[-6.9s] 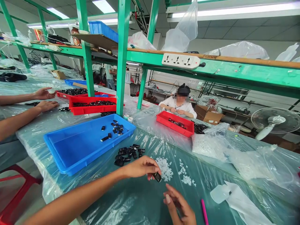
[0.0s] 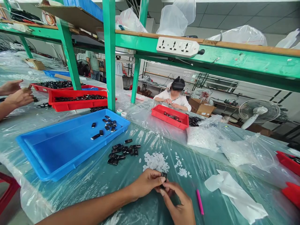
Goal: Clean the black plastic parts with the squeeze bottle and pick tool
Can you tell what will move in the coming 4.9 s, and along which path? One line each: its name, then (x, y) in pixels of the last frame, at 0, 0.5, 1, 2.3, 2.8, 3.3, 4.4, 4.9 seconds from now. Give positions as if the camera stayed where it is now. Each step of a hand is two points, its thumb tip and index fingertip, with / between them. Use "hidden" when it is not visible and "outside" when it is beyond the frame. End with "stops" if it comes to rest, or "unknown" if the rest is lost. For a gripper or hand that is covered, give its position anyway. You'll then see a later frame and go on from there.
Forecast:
small black plastic part: (164, 178) (161, 177) (160, 181) (160, 183) (161, 184) (160, 184) stops
translucent squeeze bottle: (214, 182) (214, 182) (214, 177) (184, 186) (183, 187) (183, 189) stops
left hand: (167, 179)/(169, 189) (164, 182)/(170, 175) (166, 189)/(162, 182) (165, 191)/(167, 184) stops
right hand: (163, 192)/(162, 186) (210, 180)/(228, 176) (211, 176)/(214, 176) (189, 181)/(182, 177) unknown

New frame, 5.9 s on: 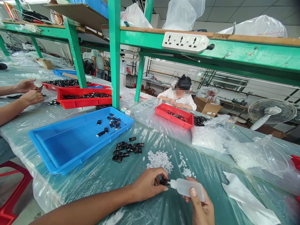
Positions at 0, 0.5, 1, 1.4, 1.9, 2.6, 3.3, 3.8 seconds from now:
small black plastic part: (164, 182) (164, 184) (165, 182) (165, 182) (165, 177) (164, 175) (167, 176) (169, 186)
translucent squeeze bottle: (188, 189) (187, 192) (194, 186) (198, 176) (215, 174) (210, 178) stops
pink-handled pick tool: hidden hidden hidden hidden (205, 204) (202, 190) (199, 179) (208, 202)
left hand: (169, 190)/(168, 182) (171, 193)/(168, 184) (170, 190)/(169, 182) (169, 189)/(169, 183) (169, 184)/(167, 181) (169, 182)/(167, 179) (169, 180)/(172, 177) (172, 191)/(176, 189)
right hand: (192, 183)/(187, 179) (185, 190)/(185, 184) (200, 183)/(193, 177) (199, 180)/(198, 172) (210, 177)/(215, 175) (200, 181)/(202, 187) (203, 184)/(201, 184) (212, 208)/(210, 199)

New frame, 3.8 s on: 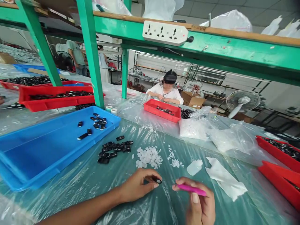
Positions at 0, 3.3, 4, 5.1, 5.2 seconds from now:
small black plastic part: (157, 181) (153, 169) (147, 157) (148, 162) (149, 163)
pink-handled pick tool: (191, 189) hidden (179, 192) stops
left hand: (160, 185)/(164, 182) (156, 173)/(158, 171) (148, 155)/(151, 158) (149, 158)/(153, 163) (150, 159)/(154, 164)

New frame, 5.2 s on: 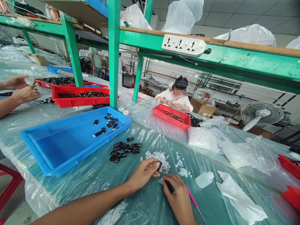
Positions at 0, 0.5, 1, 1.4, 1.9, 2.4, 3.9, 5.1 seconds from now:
small black plastic part: (159, 166) (163, 179) (163, 180) (164, 173) (161, 167) (163, 174) (166, 179) (166, 181)
tiny white plastic piece: (161, 181) (167, 178) (168, 178) (164, 179) (160, 179) (167, 174) hidden hidden
left hand: (161, 163)/(163, 168) (169, 184)/(168, 190) (168, 182)/(160, 191) (168, 176)/(166, 185) (164, 170)/(165, 174) (167, 179)/(169, 183) (169, 182)/(171, 191) (168, 180)/(172, 189)
right hand: (165, 180)/(162, 179) (171, 183)/(168, 175) (170, 185)/(167, 175) (170, 181)/(166, 171) (163, 183)/(160, 182) (173, 179)/(172, 174) (171, 184)/(169, 174) (171, 182)/(170, 176)

